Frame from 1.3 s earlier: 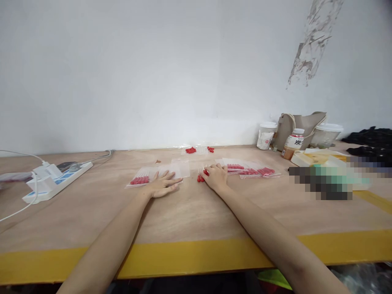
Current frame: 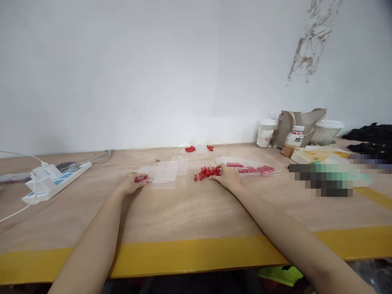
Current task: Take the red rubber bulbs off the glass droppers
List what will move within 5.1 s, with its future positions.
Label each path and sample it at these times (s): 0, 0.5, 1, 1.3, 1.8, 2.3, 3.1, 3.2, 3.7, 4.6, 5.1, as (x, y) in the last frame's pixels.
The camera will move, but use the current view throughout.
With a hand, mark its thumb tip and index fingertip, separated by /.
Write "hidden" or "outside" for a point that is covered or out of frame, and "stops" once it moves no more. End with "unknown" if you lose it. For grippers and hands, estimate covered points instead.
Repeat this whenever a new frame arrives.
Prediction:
clear zip bag: (143, 174) (143, 163) (182, 180) (187, 183) (188, 183) (188, 184) (190, 186) (190, 191) (195, 193) stops
bunch of red-bulbed glass droppers: (141, 178) (143, 162) (183, 180) (188, 182) (188, 182) (187, 184) (189, 186) (189, 193) (201, 193) (201, 190) (202, 193)
left hand: (149, 182)/(149, 175) (143, 162)/(144, 161) (185, 180)/(185, 181) (189, 186)/(190, 189) (190, 190)/(187, 191) (191, 189)/(186, 192) (187, 179)/(187, 183) (188, 181)/(189, 183) (191, 198)/(194, 189) (193, 194)/(191, 188) (193, 193)/(192, 189)
right hand: (209, 177)/(218, 168) (214, 178)/(223, 168) (215, 173)/(220, 172) (205, 187)/(205, 185) (197, 186)/(195, 186) (196, 185)/(195, 188) (197, 192)/(195, 193) (202, 192)/(202, 194) (208, 185)/(205, 187) (207, 197)/(201, 184) (205, 194)/(204, 187)

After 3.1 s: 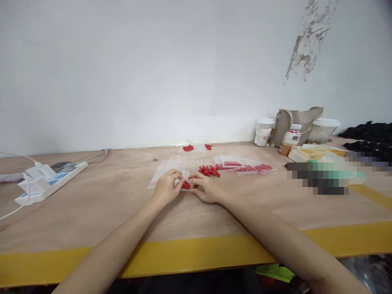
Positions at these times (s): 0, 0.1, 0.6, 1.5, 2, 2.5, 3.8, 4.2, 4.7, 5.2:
clear zip bag: (186, 185) (186, 191) (193, 192) (195, 189) (196, 190) stops
bunch of red-bulbed glass droppers: hidden hidden hidden hidden (203, 187) (206, 184) (196, 167) hidden hidden hidden
bunch of red-bulbed glass droppers: (186, 185) (187, 192) (199, 192) (199, 189) (200, 192) (202, 193) (202, 191) (202, 191) (203, 190) (210, 186)
left hand: (184, 178)/(184, 182) (185, 180)/(187, 182) (189, 197)/(192, 188) (190, 193)/(189, 187) (191, 193)/(190, 189) (191, 192)/(189, 188) (185, 186)/(186, 184) (185, 186)/(187, 180) (192, 192)/(195, 184) (192, 192)/(195, 185)
right hand: (194, 191)/(192, 192) (200, 192)/(200, 194) (206, 184)/(203, 186) (205, 196)/(199, 183) (203, 193)/(202, 186) (205, 190)/(201, 185) (192, 169)/(192, 169) (204, 167)/(203, 166) (207, 194)/(206, 189) (209, 194)/(208, 187)

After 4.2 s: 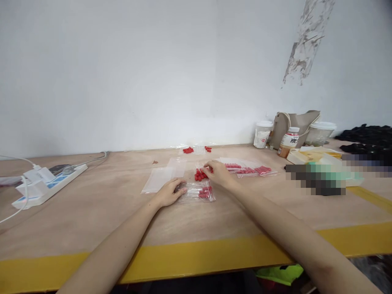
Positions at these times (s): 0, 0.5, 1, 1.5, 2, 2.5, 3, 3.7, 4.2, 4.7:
clear zip bag: (198, 192) (198, 193) (199, 192) (203, 193) (198, 194) (202, 198) (165, 176) (159, 177) stops
bunch of red-bulbed glass droppers: (203, 194) (204, 192) (210, 188) (221, 180) (235, 168) (222, 165) (209, 163) (212, 167) hidden hidden
pile of red-bulbed glass droppers: (202, 174) (202, 174) (202, 174) (202, 174) (202, 174) (202, 174) (202, 174) (202, 174) (208, 169) (210, 170)
left hand: (186, 189)/(188, 183) (193, 195)/(196, 187) (193, 194)/(196, 187) (194, 197)/(198, 186) (197, 192)/(197, 193) (196, 196)/(194, 192) (162, 172)/(163, 171) (170, 173)/(170, 171) (201, 161)/(204, 159) unknown
right hand: (204, 169)/(204, 169) (207, 196)/(207, 191) (210, 197)/(208, 190) (222, 186)/(219, 180) (237, 165)/(238, 164) (220, 164)/(224, 163) (208, 163)/(206, 162) (208, 166)/(212, 162) (221, 173)/(219, 169) (226, 170)/(223, 167)

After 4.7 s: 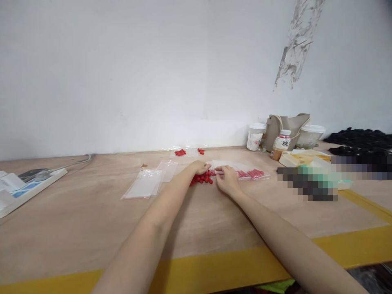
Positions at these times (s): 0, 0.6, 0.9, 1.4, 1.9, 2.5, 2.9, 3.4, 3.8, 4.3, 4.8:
clear zip bag: (223, 167) (223, 167) (221, 168) (223, 165) (184, 203) (181, 217) (178, 210) (177, 213) (177, 212) (178, 210) (185, 207)
bunch of red-bulbed glass droppers: (224, 171) (224, 171) (221, 170) (229, 162) (191, 199) (181, 217) (181, 206) (181, 203) (180, 204) (183, 200) (185, 198)
right hand: (218, 175)/(215, 171) (224, 175)/(221, 171) (225, 173)/(222, 174) (241, 157)/(240, 156) (196, 186)/(200, 183) (192, 204)/(199, 191) (196, 202)/(198, 191) (197, 203)/(195, 203) (199, 201)/(196, 206) (201, 203)/(202, 206) (202, 201)/(198, 201)

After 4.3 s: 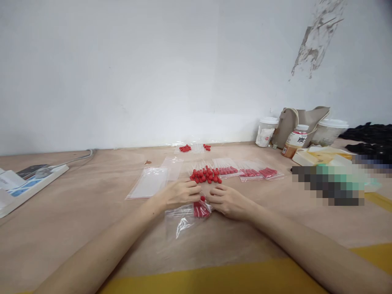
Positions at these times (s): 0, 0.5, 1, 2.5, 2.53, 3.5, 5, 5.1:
clear zip bag: (189, 216) (196, 212) (196, 207) (195, 209) (195, 208) (190, 211) (192, 207) (192, 206)
bunch of red-bulbed glass droppers: (199, 209) (201, 208) (202, 204) (229, 170) (229, 169) (195, 173) hidden hidden
pile of red-bulbed glass droppers: (205, 175) (205, 175) (205, 175) (205, 175) (205, 175) (190, 172) (199, 167) (199, 167)
left hand: (198, 196)/(198, 197) (192, 218)/(198, 195) (191, 211)/(196, 193) (189, 212)/(196, 199) (189, 210)/(195, 199) (193, 183)/(190, 167) (197, 201)/(201, 189) (196, 202)/(201, 189)
right hand: (211, 205)/(212, 208) (212, 203)/(208, 203) (206, 208)/(204, 201) (231, 164)/(232, 166) (232, 161)/(233, 163) (192, 174)/(191, 173) (205, 212)/(206, 208) (206, 207)/(205, 206)

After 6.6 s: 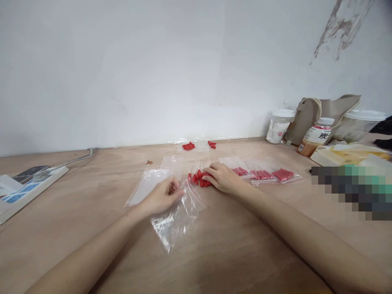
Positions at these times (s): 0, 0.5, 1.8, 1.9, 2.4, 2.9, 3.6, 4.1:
clear zip bag: (177, 215) (155, 188) (139, 198) stops
clear zip bag: (235, 167) (235, 167) (237, 164) (241, 159) (210, 215) (203, 206) (200, 200) (201, 201)
left hand: (183, 190)/(176, 189) (158, 175)/(157, 174) (180, 192)/(177, 176) (181, 192)/(177, 176) (200, 238)/(213, 202) (198, 222)/(213, 206) (196, 219)/(210, 201) (199, 216)/(210, 201)
right hand: (204, 177)/(203, 173) (206, 182)/(209, 173) (246, 159)/(247, 162) (248, 154)/(248, 157) (209, 193)/(212, 195) (211, 184)/(203, 175) (221, 186)/(220, 185) (216, 196)/(219, 201)

